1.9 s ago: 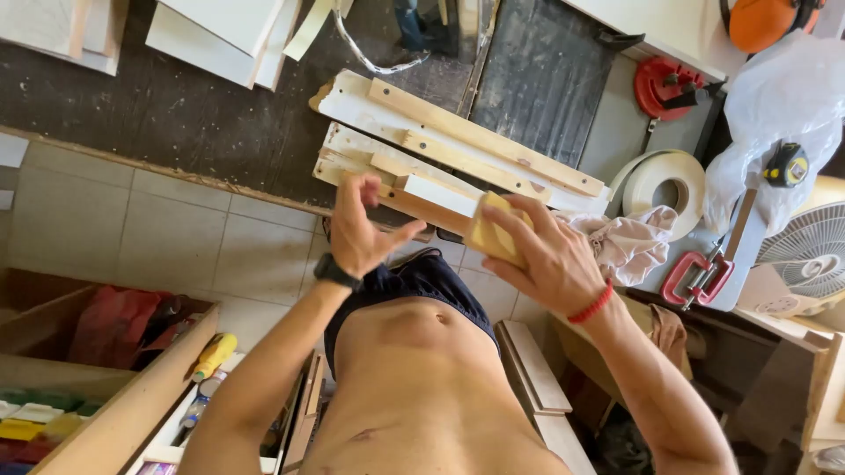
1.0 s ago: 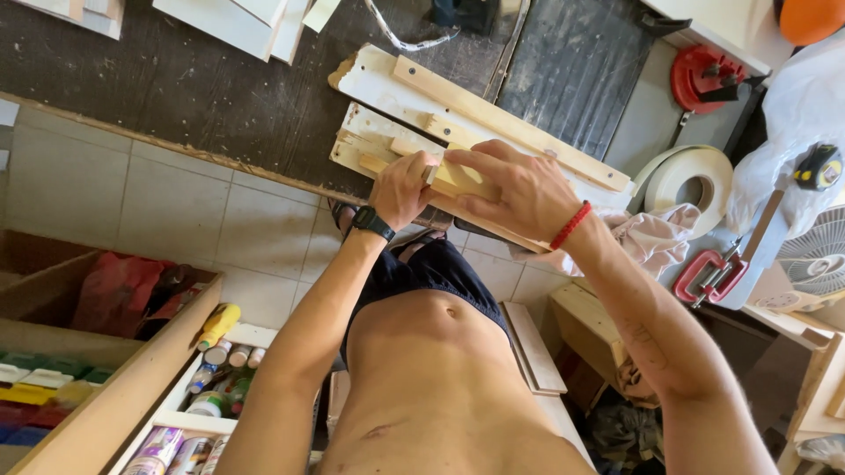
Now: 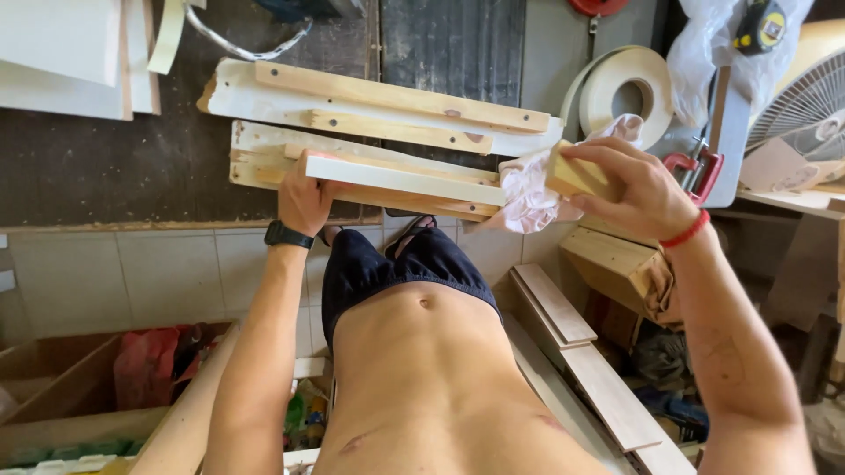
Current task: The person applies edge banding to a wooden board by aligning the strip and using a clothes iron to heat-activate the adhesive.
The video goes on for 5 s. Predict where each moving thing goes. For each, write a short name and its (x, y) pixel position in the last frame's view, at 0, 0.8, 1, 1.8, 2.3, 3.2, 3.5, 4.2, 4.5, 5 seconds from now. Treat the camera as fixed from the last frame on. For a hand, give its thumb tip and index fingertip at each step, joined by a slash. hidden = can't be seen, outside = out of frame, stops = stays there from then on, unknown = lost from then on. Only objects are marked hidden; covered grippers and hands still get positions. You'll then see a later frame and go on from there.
wooden sanding block: (581, 173) (396, 190) (359, 188) (394, 203) (512, 217) (516, 181) (557, 197) (558, 205) (512, 176) (553, 195)
wooden board with white edge banding: (404, 183) (365, 181) (398, 188) (387, 184) (408, 184) stops
left hand: (342, 176)/(328, 160) (373, 188)/(342, 172) (373, 179)/(347, 169) (372, 186)/(345, 170) (378, 185)/(349, 170) stops
right hand: (573, 199)/(564, 150) (401, 210)/(376, 187) (364, 204)/(343, 185) (398, 221)/(376, 197) (504, 236)/(505, 211) (505, 209)/(527, 156) (556, 213)/(585, 149) (549, 219)/(578, 172) (498, 205)/(527, 152) (540, 224)/(550, 173)

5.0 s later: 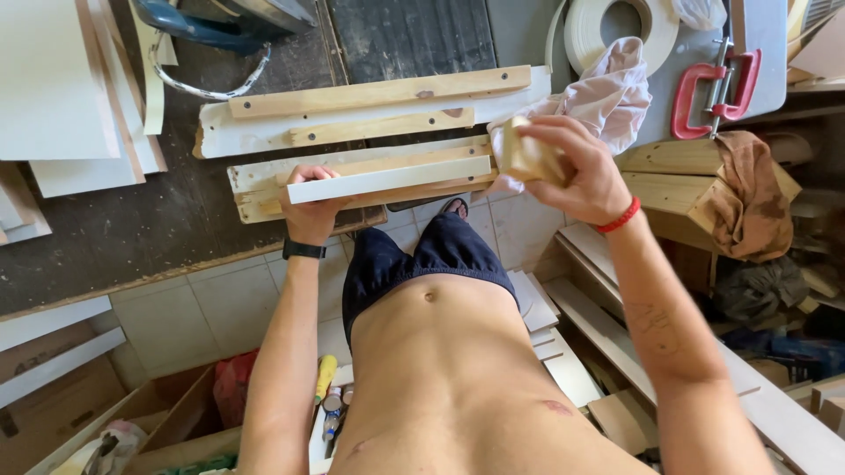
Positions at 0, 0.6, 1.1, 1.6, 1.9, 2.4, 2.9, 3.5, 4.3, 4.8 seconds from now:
wooden sanding block: (531, 153) (415, 169) (310, 187) (391, 170) (526, 146) (306, 205) (277, 202) (270, 202) (302, 202) (256, 211)
wooden board with white edge banding: (389, 179) (387, 186) (391, 195) (384, 183) (389, 180) (407, 177) (394, 182) (394, 184) (394, 186) (413, 174)
left hand: (362, 183)/(332, 181) (356, 191)/(328, 185) (356, 195)/(320, 183) (356, 196)/(326, 188) (356, 193)/(327, 185) (344, 182)/(326, 184) (344, 187)/(329, 176) (351, 198)/(330, 180) (360, 198)/(325, 180) (345, 185)/(331, 176)
right hand: (525, 187)/(521, 131) (424, 193)/(394, 164) (317, 206)/(289, 180) (393, 183)/(373, 166) (531, 168)/(507, 139) (327, 232)/(279, 207) (302, 222)/(259, 206) (295, 220)/(261, 205) (318, 227)/(274, 198) (271, 232)/(244, 206)

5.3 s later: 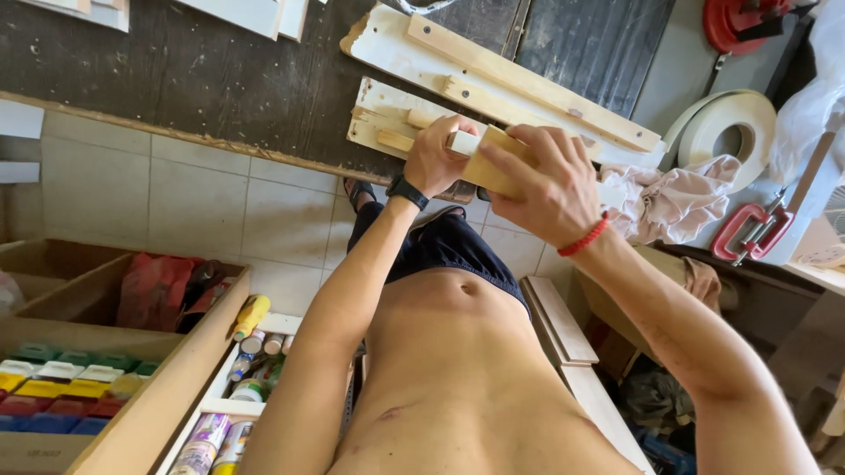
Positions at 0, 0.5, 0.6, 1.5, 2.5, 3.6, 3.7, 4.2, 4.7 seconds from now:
wooden sanding block: (498, 164) (511, 178) (496, 170) (645, 219) (660, 210) (506, 133) (486, 130) (554, 155) (655, 204)
wooden board with white edge banding: (541, 172) (534, 169) (540, 171) (525, 168) (521, 166) (521, 177) (518, 176) (524, 172) (533, 173)
right hand: (497, 184)/(481, 148) (512, 192)/(494, 163) (491, 189)/(477, 159) (626, 237)/(645, 208) (650, 223)/(687, 182) (507, 145)/(478, 119) (495, 137)/(465, 119) (566, 161)/(533, 145) (657, 210)/(633, 187)

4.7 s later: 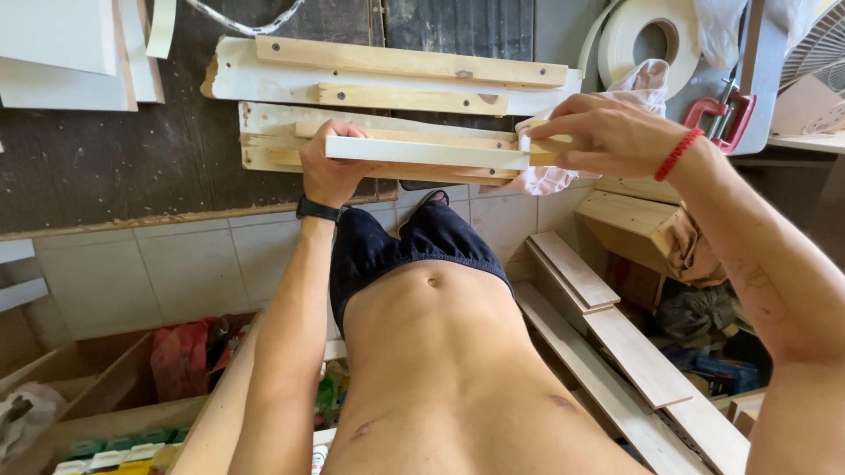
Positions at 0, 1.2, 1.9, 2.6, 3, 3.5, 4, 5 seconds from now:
wooden sanding block: (554, 148) (347, 156) (461, 179) (568, 138) (536, 144) (539, 143) (581, 141) (362, 174)
wooden board with white edge banding: (428, 156) (451, 157) (428, 158) (422, 155) (421, 154) (418, 152) (424, 152) (430, 151)
right hand: (555, 156)/(531, 137) (365, 158)/(322, 134) (463, 191)/(450, 166) (564, 170)/(586, 96) (529, 171)/(551, 115) (511, 137)/(536, 108) (591, 130)/(585, 105) (368, 193)/(351, 166)

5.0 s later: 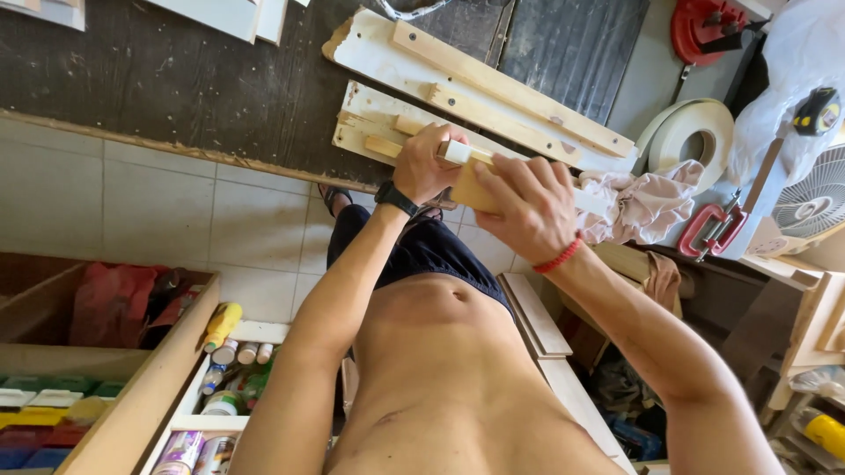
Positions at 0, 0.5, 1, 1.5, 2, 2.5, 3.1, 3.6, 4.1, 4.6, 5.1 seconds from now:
wooden sanding block: (481, 182) (544, 209) (633, 226) (453, 160) (473, 81) (437, 147) (487, 150) (485, 150) (658, 198) (469, 157) (431, 153)
wooden board with white edge banding: (526, 178) (507, 175) (518, 177) (561, 187) (515, 177) (546, 186) (508, 192) (508, 184) (526, 182) (540, 191) (510, 177)
left hand: (477, 161)/(460, 148) (485, 175)/(463, 151) (484, 176)/(459, 153) (461, 157)/(449, 141) (482, 178)/(461, 149) (453, 161)/(448, 147) (478, 166)/(457, 139) (479, 176)/(452, 135) (491, 176)/(467, 156) (447, 160)/(439, 150) (477, 163)/(459, 148)
right hand: (475, 200)/(476, 172) (524, 224)/(543, 195) (605, 234)/(648, 202) (449, 191)/(440, 149) (455, 105)/(462, 49) (434, 176)/(431, 131) (470, 171)/(467, 131) (477, 158)/(470, 129) (639, 217)/(634, 177) (463, 188)/(458, 138) (440, 169)/(434, 145)

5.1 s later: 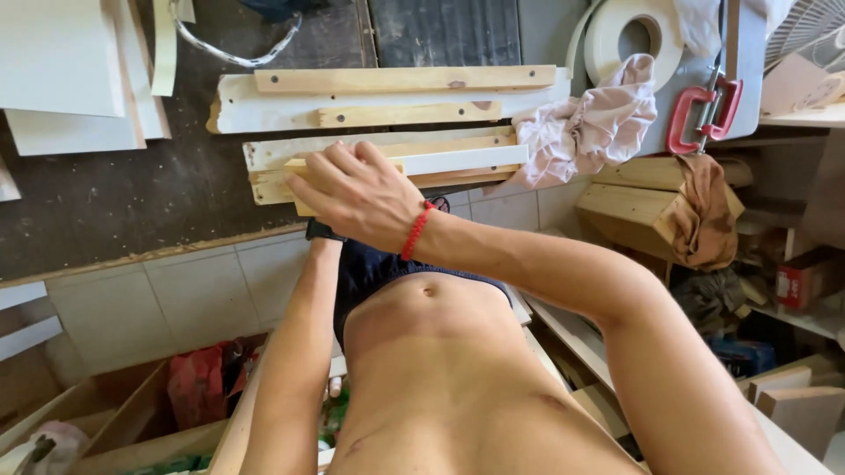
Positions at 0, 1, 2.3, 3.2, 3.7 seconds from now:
wooden sanding block: (312, 186) (594, 153) (581, 88) (571, 109) (571, 109)
left hand: (391, 165)/(367, 159) (393, 164)/(360, 164) (392, 165)/(373, 159) (392, 187)/(373, 167) (361, 181)/(338, 168)
right hand: (321, 199)/(297, 182) (578, 174)/(608, 127) (564, 84)/(606, 61) (480, 213)/(463, 195) (512, 182)/(460, 180)

